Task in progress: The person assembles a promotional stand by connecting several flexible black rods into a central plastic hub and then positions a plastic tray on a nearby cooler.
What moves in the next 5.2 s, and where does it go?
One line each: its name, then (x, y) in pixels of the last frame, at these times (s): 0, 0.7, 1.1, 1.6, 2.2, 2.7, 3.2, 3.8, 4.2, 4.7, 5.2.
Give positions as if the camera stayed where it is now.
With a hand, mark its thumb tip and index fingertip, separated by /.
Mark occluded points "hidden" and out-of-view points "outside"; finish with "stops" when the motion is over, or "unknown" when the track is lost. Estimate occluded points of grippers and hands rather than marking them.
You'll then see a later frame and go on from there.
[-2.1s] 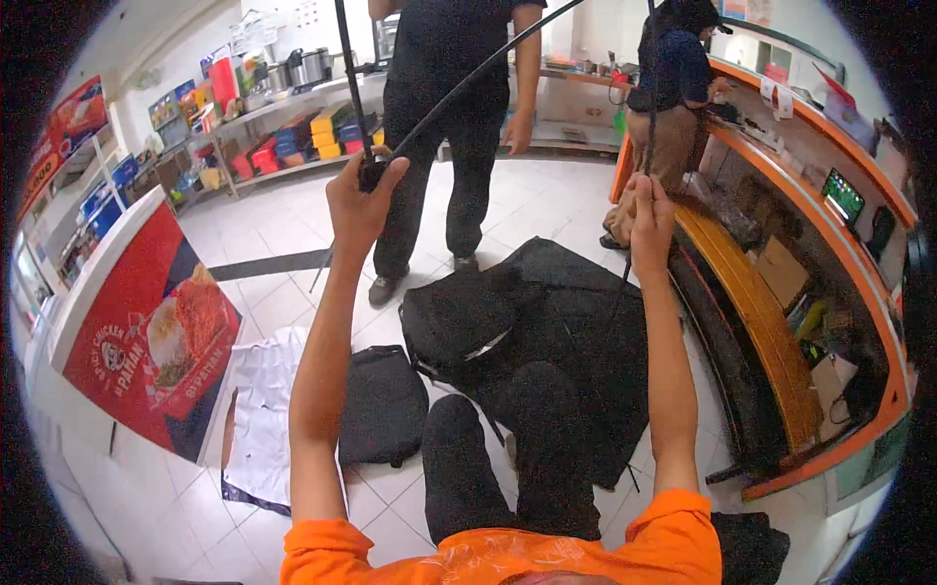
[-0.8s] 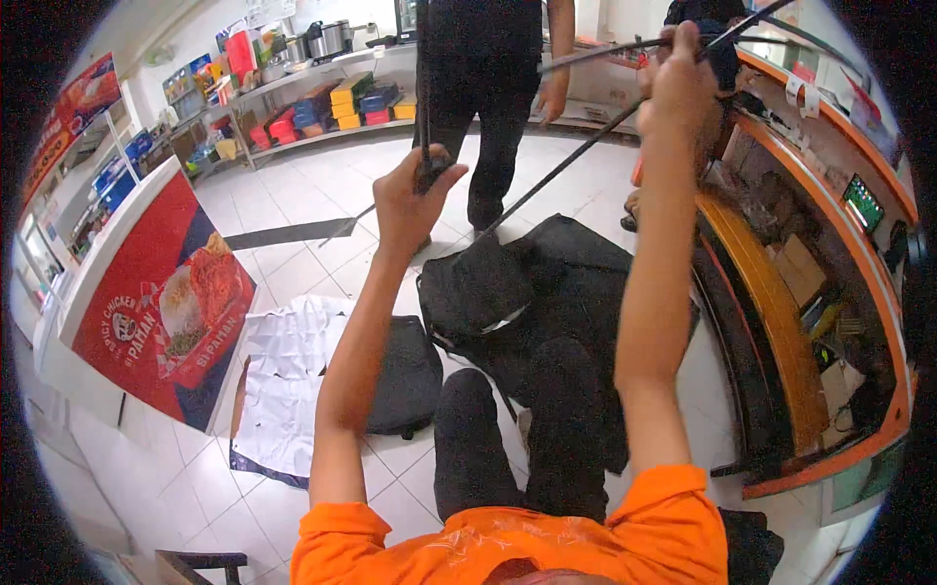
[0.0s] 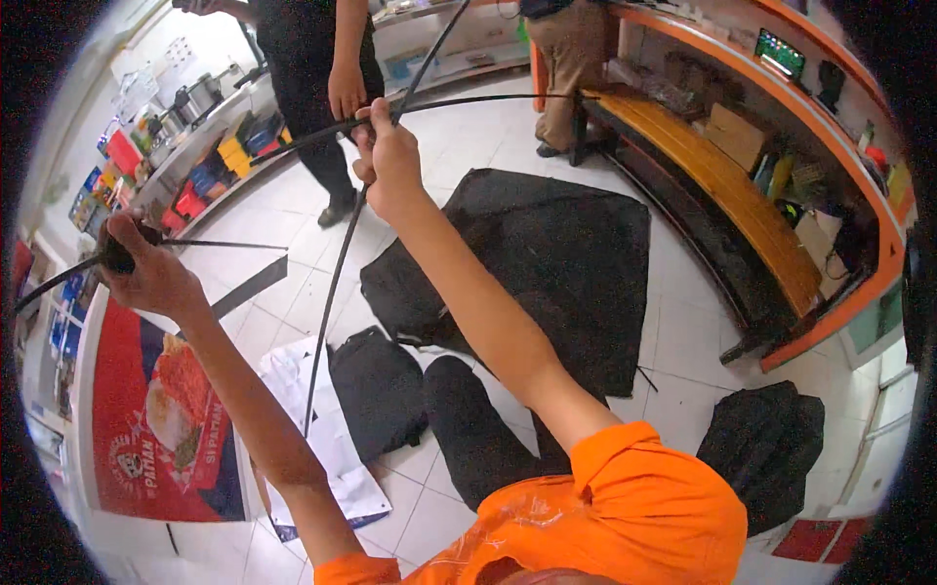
black plastic hub with attached rods: (123, 249) (170, 222) (196, 213) (204, 200) (219, 200) (215, 199) (220, 203) (226, 209) (223, 211) (226, 213) (233, 216)
flexible black rod: (425, 105) (417, 196) (407, 210) (402, 204) (403, 206) (409, 210) (415, 212) (422, 200) (433, 205) (440, 210) (451, 233)
flexible black rod: (366, 183) (364, 245) (363, 269) (355, 259) (356, 267) (357, 258) (366, 260) (374, 271) (385, 265) (390, 271) (409, 284)
left hand: (119, 217)/(133, 216) (175, 189)/(176, 188) (211, 181)/(200, 178) (220, 171)/(222, 175) (232, 171)/(233, 169) (228, 173)/(230, 176) (224, 175)/(232, 181) (239, 182)/(239, 182) (230, 186)/(228, 185) (231, 190)/(232, 188) (243, 192)/(244, 192)
right hand: (381, 98)/(362, 120) (378, 168)/(363, 183) (374, 184)/(362, 197) (367, 182)/(354, 197) (370, 185)/(357, 200) (376, 181)/(364, 203) (379, 187)/(372, 208) (382, 189)/(376, 204) (388, 195)/(382, 211) (398, 201)/(388, 217) (421, 222)/(413, 233)

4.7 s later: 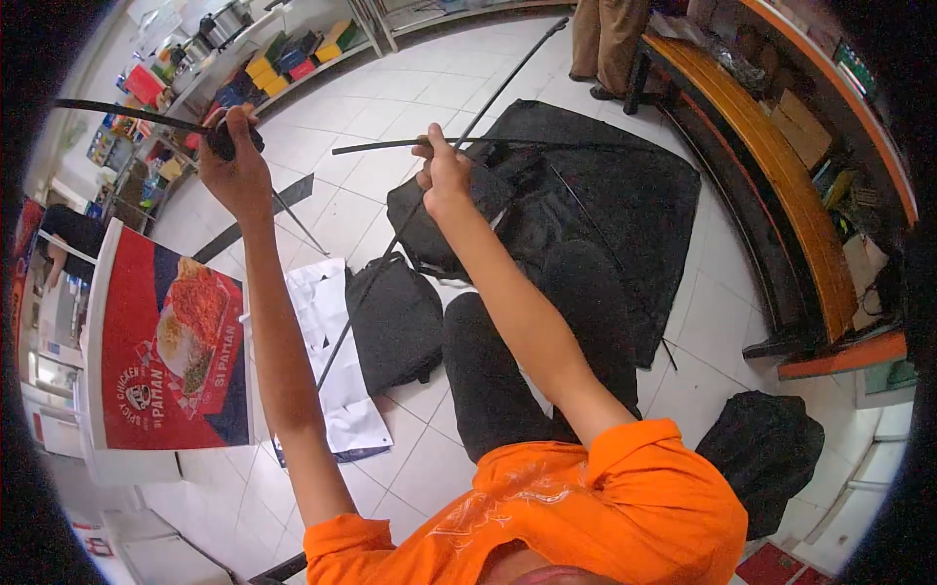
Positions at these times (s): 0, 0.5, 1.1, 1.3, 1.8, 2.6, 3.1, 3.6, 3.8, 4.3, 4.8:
black plastic hub with attached rods: (228, 139) (238, 141) (246, 135) (262, 129) (257, 129) (222, 156) (208, 175) (200, 174) (213, 155) (293, 104) (329, 88)
flexible black rod: (483, 140) (493, 166) (513, 184) (512, 181) (457, 149) (416, 151) (406, 151) (457, 46) outside outside outside
flexible black rod: (419, 202) (438, 217) (450, 218) (447, 218) (398, 215) (367, 226) (353, 226) (424, 134) (435, 60) outside outside
left hand: (234, 113)/(238, 111) (248, 114)/(251, 114) (260, 109)/(260, 111) (266, 105)/(266, 103) (250, 106)/(258, 99) (198, 150)/(212, 132) (177, 178)/(193, 154) (173, 175)/(190, 154) (199, 139)/(214, 120) (289, 76)/(310, 67) (329, 64)/(342, 62)
right hand: (435, 126)/(422, 142) (459, 150)/(449, 162) (476, 162)/(464, 171) (469, 156)/(457, 165) (428, 127)/(411, 140) (389, 131)/(373, 147) (368, 132)/(354, 149) (427, 37)/(406, 61) outside outside outside

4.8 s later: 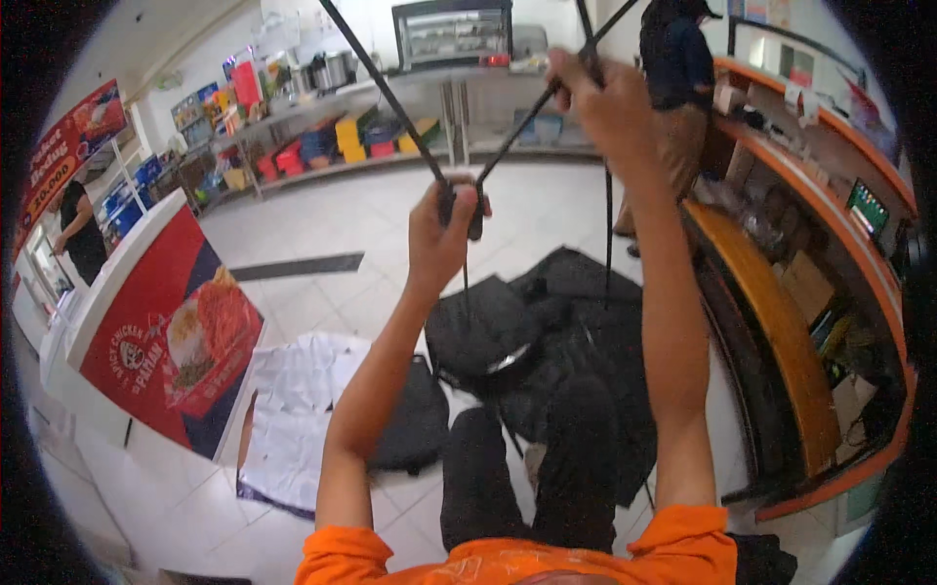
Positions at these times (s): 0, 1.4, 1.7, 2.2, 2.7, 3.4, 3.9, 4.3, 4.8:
black plastic hub with attached rods: (461, 205) (498, 191) (500, 193) (411, 157) (373, 170) (336, 215) (331, 240) (313, 255) (312, 245)
flexible black rod: (578, 61) (596, 76) (575, 100) (442, 101) (385, 109) (253, 129) (239, 153) (224, 175) (225, 165)
flexible black rod: (597, 80) (632, 108) (625, 158) (692, 219) (585, 274) (510, 258) (499, 263) (492, 271) (504, 261)
left hand: (471, 187)/(475, 187) (511, 172)/(513, 176) (515, 173)/(516, 176) (427, 142)/(428, 141) (361, 153)/(372, 150) (287, 211)/(319, 201) (287, 241)/(315, 227) (277, 255)/(304, 241) (270, 244)/(295, 231)
right hand: (557, 55)/(559, 86) (579, 52)/(589, 90) (588, 47)/(588, 91) (736, 153)/(719, 151) (651, 285)/(650, 282) (620, 287)/(623, 287) (608, 287)/(609, 285) (620, 285)/(620, 281) (623, 271)/(620, 275)

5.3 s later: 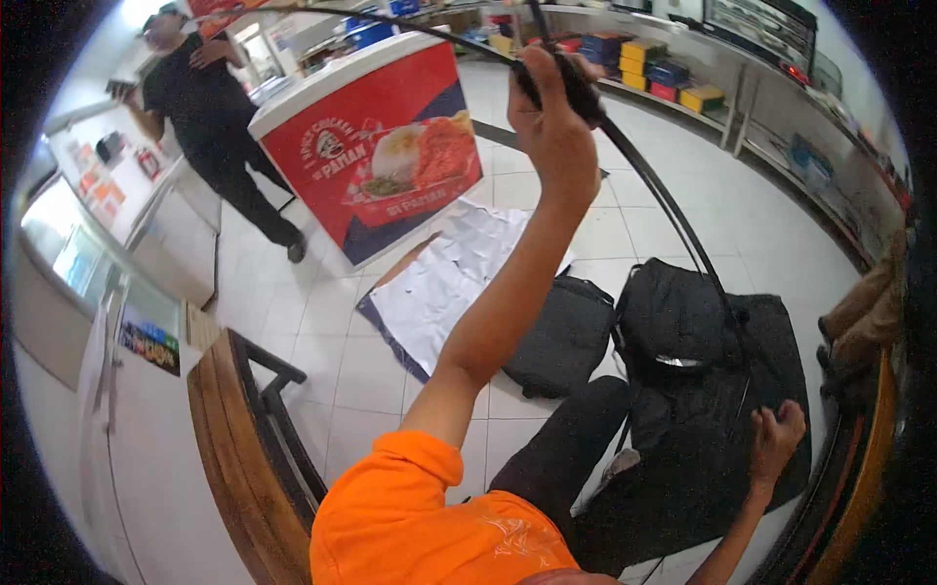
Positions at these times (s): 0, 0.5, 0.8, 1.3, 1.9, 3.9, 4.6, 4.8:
black plastic hub with attached rods: (559, 82) (464, 62) (456, 70) (468, 72) (504, 72) (433, 55) (537, 27) (592, 56)
flexible black rod: (537, 18) (432, 15) (425, 15) (444, 10) (479, 4) hidden hidden hidden
flexible black rod: (676, 216) (616, 207) (615, 209) (618, 214) (645, 222) (690, 186) (674, 184) (690, 201)
flexible black rod: (736, 424) (736, 424) (736, 424) (736, 424) (736, 424) (704, 469) (701, 490) (748, 494)
left hand: (534, 57)/(563, 62) (414, 42)/(456, 39) (412, 51)/(452, 48) (427, 51)/(469, 48) (464, 49)/(502, 54) (463, 49)/(437, 35) (510, 22)/(524, 20) (588, 40)/(598, 49)
right hand: (767, 415)/(773, 406) (747, 447)/(747, 431) (758, 447)/(763, 436) (749, 449)/(754, 443) (754, 433)/(762, 424) (678, 522)/(693, 522) (690, 513)/(693, 504) (763, 505)/(764, 484)

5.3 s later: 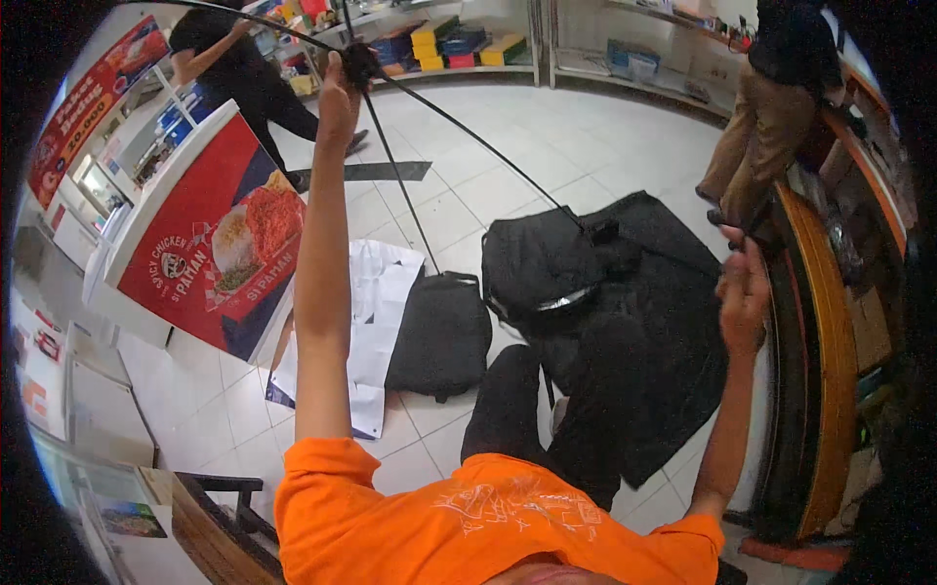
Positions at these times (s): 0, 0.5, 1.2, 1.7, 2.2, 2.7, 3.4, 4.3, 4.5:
black plastic hub with attached rods: (356, 64) (372, 47) (385, 16) outside (373, 2) (345, 21) (320, 35) (317, 116) (318, 118)
flexible black rod: (347, 18) (361, 6) hidden hidden hidden outside (256, 2) (195, 49) (194, 54)
flexible black rod: (486, 146) (474, 123) (518, 91) (541, 57) (535, 46) (499, 58) (500, 43) (550, 57) (542, 57)
flexible black rod: (735, 252) (493, 155) (497, 138) (503, 131) (486, 135) (481, 136) (467, 151) (415, 181) (417, 183)
left hand: (333, 55)/(359, 44) (342, 39)/(377, 31) (341, 2)/outside outside outside outside (292, 4)/(319, 5) (253, 102)/(283, 94) (256, 106)/(295, 105)
right hand: (735, 255)/(726, 242) (524, 189)/(512, 155) (515, 168)/(509, 136) (522, 168)/(517, 131) (512, 171)/(506, 128) (506, 174)/(498, 136) (490, 178)/(487, 151) (423, 200)/(421, 179) (427, 201)/(424, 176)

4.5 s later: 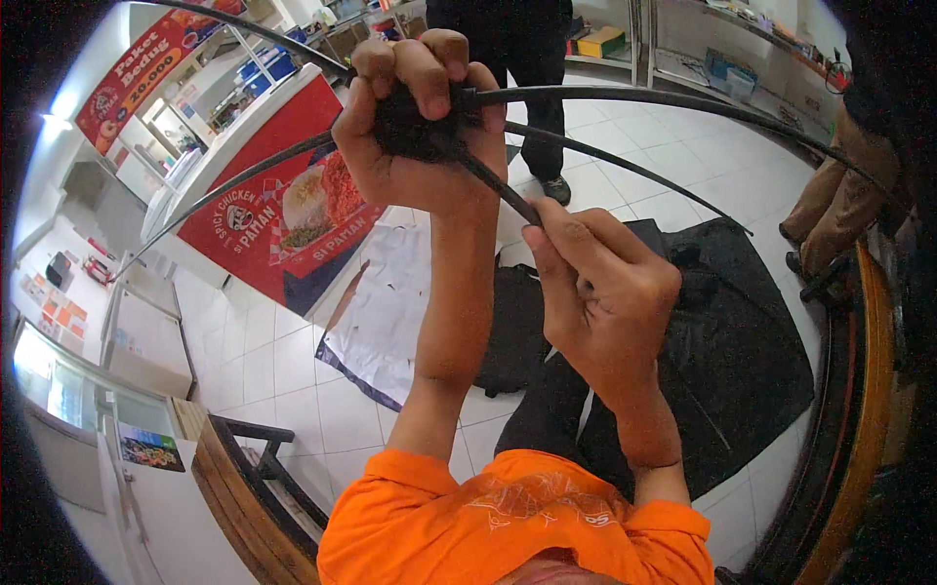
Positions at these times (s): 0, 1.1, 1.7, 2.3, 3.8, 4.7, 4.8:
black plastic hub with attached rods: (422, 120) (461, 112) (470, 201) (461, 230) (475, 252) (398, 243) (379, 232)
flexible black rod: (256, 28) (365, 50) (263, 148) (224, 166) (257, 153) (248, 201) (237, 195)
flexible black rod: (703, 105) (625, 112) (589, 133) (601, 146) (627, 175) (568, 131) (553, 101)
flexible black rod: (530, 214) (542, 186) (546, 234) (524, 253) (559, 294) (538, 293) (531, 280)
left hand: (342, 95)/(392, 100) (405, 73)/(454, 77) (426, 178)/(458, 177) (425, 205)/(444, 201) (430, 233)/(466, 229) (347, 233)/(379, 210) (335, 229)/(359, 207)
right hand: (539, 236)/(540, 206) (535, 199)/(543, 188) (523, 226)/(530, 206) (514, 258)/(517, 240) (556, 298)/(556, 284) (573, 306)/(565, 282) (573, 298)/(561, 274)

